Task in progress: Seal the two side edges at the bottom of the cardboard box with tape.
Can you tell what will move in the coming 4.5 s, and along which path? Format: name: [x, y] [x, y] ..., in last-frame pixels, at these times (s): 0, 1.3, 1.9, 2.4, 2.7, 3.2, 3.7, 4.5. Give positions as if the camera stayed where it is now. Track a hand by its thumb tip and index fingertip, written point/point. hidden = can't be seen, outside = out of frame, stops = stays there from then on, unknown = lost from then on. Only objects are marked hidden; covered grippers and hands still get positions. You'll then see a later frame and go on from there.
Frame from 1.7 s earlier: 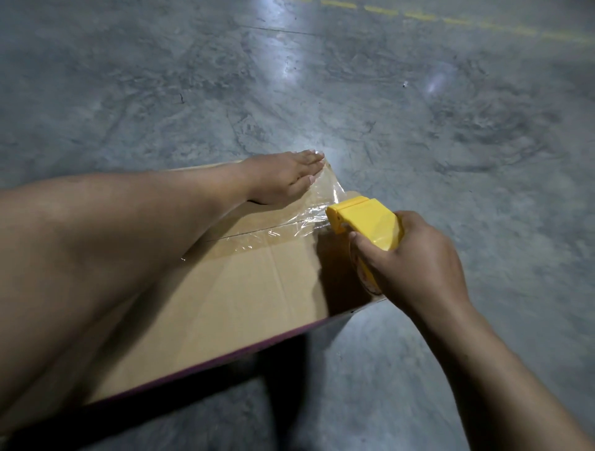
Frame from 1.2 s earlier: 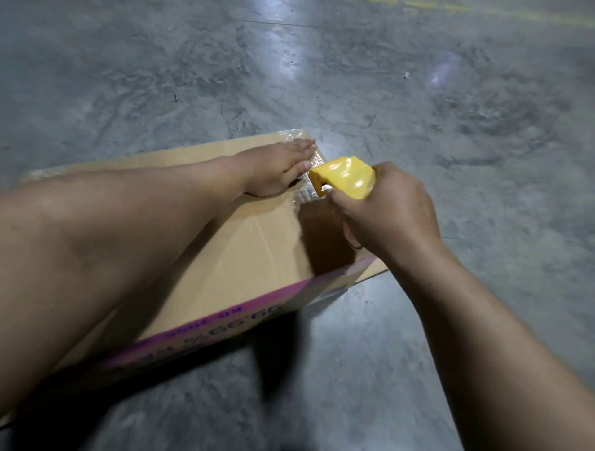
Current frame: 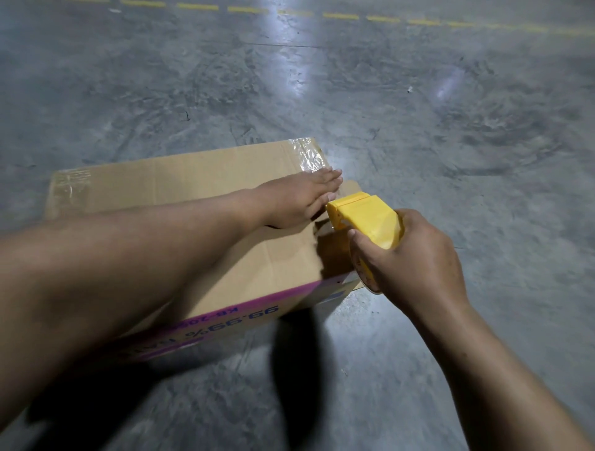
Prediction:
yellow tape dispenser: [369, 226] [370, 233] [388, 260] [391, 274] [389, 283] [390, 282] [387, 289] [377, 276]
left hand: [329, 193]/[337, 175] [336, 200]/[345, 182] [343, 215]/[354, 189] [349, 212]/[354, 189] [353, 217]/[355, 186] [358, 227]/[363, 197] [353, 219]/[362, 198] [361, 233]/[364, 199]
right hand: [355, 226]/[386, 220] [357, 234]/[387, 230] [373, 261]/[402, 254] [375, 283]/[403, 273] [371, 291]/[403, 276] [371, 289]/[401, 278] [372, 296]/[396, 286] [366, 269]/[386, 276]

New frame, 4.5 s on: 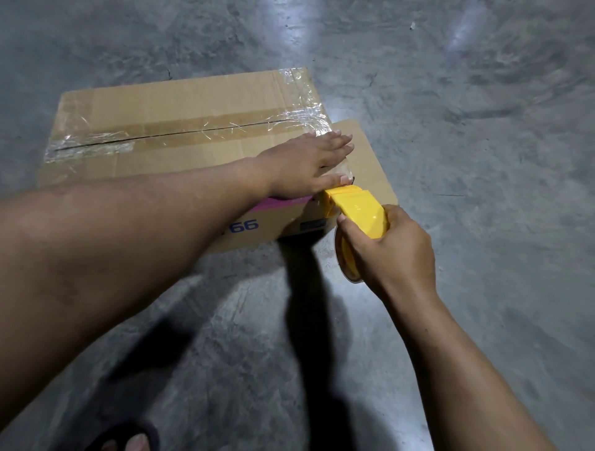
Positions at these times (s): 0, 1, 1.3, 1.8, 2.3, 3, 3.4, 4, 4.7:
yellow tape dispenser: [359, 219] [372, 200] [259, 174] [230, 168] [315, 158] [266, 156] [231, 146] [204, 137] [186, 132]
cardboard box with pink stripe: [197, 152] [197, 152] [197, 152] [237, 155] [322, 161] stops
left hand: [345, 179]/[351, 144] [298, 161]/[298, 128] [185, 175]/[181, 136] [206, 180]/[192, 140] [304, 186]/[291, 157] [237, 157]/[241, 160] [215, 143]/[215, 139] [183, 85]/[180, 93] [188, 102]/[187, 107]
right hand: [346, 212]/[370, 219] [358, 200]/[388, 186] [238, 183]/[275, 157] [210, 176]/[246, 145] [296, 161]/[333, 134] [245, 165]/[282, 120] [206, 158]/[246, 121] [176, 142]/[224, 143] [159, 136]/[205, 139]

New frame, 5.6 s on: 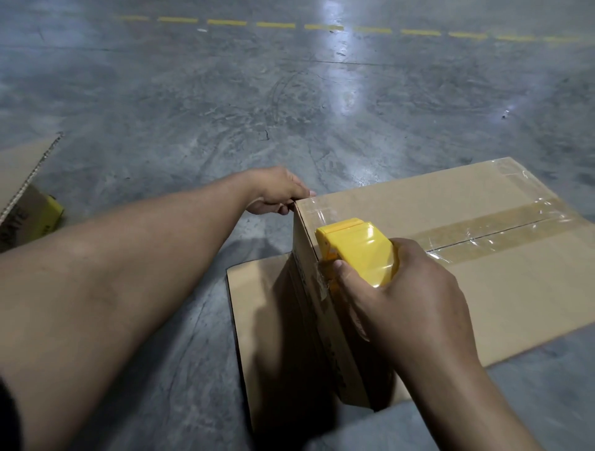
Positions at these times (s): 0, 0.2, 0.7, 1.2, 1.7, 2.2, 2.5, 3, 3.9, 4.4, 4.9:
yellow tape dispenser: [361, 254] [358, 254] [357, 257] [367, 269] [394, 318] [383, 270] [399, 290] [417, 335] [440, 345] [440, 321] [464, 353]
left hand: [314, 199]/[311, 205] [312, 204]/[313, 208] [329, 180]/[332, 176] [321, 217]/[331, 199] [332, 224]/[338, 198] [348, 227]/[355, 207] [348, 222]/[357, 202] [360, 238]/[369, 211] [370, 228]/[376, 202] [388, 248]/[400, 226] [397, 250]/[403, 222]
right hand: [339, 255]/[373, 254] [338, 254]/[374, 252] [340, 258]/[376, 251] [349, 274]/[387, 267] [376, 329]/[416, 312] [368, 272]/[403, 267] [382, 295]/[420, 288] [398, 345]/[434, 330] [421, 354]/[455, 344] [421, 329]/[454, 325] [445, 362]/[476, 347]

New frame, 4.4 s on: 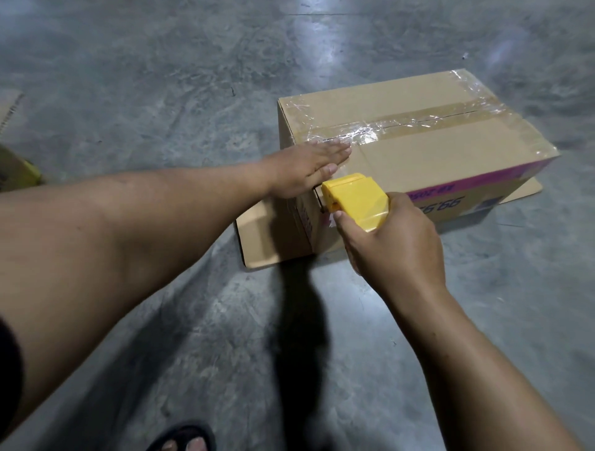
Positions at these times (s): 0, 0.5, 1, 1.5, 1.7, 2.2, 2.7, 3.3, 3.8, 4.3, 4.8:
yellow tape dispenser: [358, 204] [374, 223] [379, 237] [382, 253] [381, 251] [371, 242] [378, 241] [387, 207] outside outside [591, 251]
left hand: [332, 167]/[344, 150] [338, 166]/[347, 146] [345, 184]/[357, 164] [353, 198]/[359, 163] [354, 198]/[360, 162] [353, 202]/[360, 162] [352, 205]/[360, 162] [329, 194]/[334, 159] [485, 179]/[470, 143] [528, 177]/[513, 140] [496, 183]/[498, 144]
right hand: [340, 207]/[373, 209] [356, 226]/[387, 221] [361, 244]/[388, 239] [366, 259]/[392, 254] [366, 253]/[392, 249] [360, 236]/[381, 248] [366, 238]/[392, 235] [399, 200]/[397, 197] outside [591, 275]/outside [574, 273]/[584, 242]

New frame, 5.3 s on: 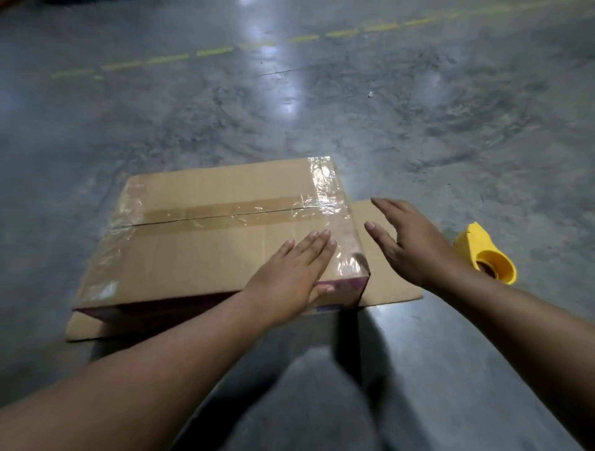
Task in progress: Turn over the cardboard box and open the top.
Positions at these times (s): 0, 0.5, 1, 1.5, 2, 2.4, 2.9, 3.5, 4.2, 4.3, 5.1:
cardboard box with pink stripe: [226, 240] [229, 246] [227, 245] [231, 242] [207, 211] [201, 214] [182, 234] [216, 226] [197, 184] [209, 207] [227, 227]
left hand: [333, 284]/[332, 236] [168, 222]/[149, 193] [151, 207]/[134, 187] [151, 190]/[140, 170] [113, 158]/[85, 121] [114, 208]/[63, 159] [54, 224]/[53, 201] [117, 177]/[108, 146] [146, 235]/[53, 137] [160, 259]/[73, 172] [174, 295]/[139, 250]
right hand: [369, 220]/[374, 194] [304, 218]/[324, 190] [310, 196]/[326, 182] [301, 180]/[317, 159] [297, 150]/[327, 99] [328, 211]/[352, 148] [342, 221]/[360, 184] [318, 160]/[346, 135] [315, 214]/[354, 133] [316, 239]/[353, 160] [310, 272]/[329, 227]

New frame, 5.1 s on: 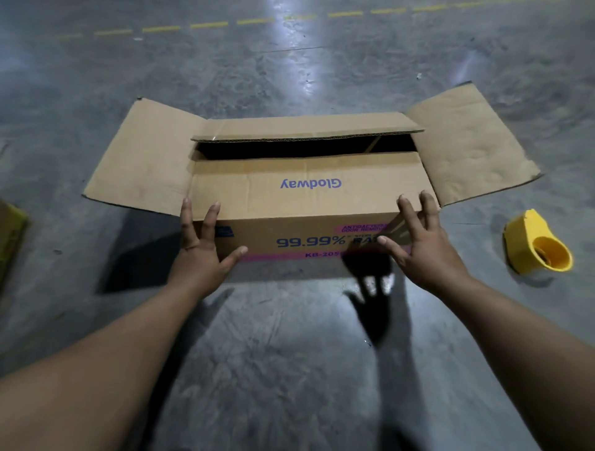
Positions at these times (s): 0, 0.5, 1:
left hand: [245, 249]/[218, 203] [248, 205]/[229, 178] [247, 192]/[234, 164]
right hand: [381, 239]/[403, 197] [377, 218]/[392, 190] [373, 184]/[393, 169]

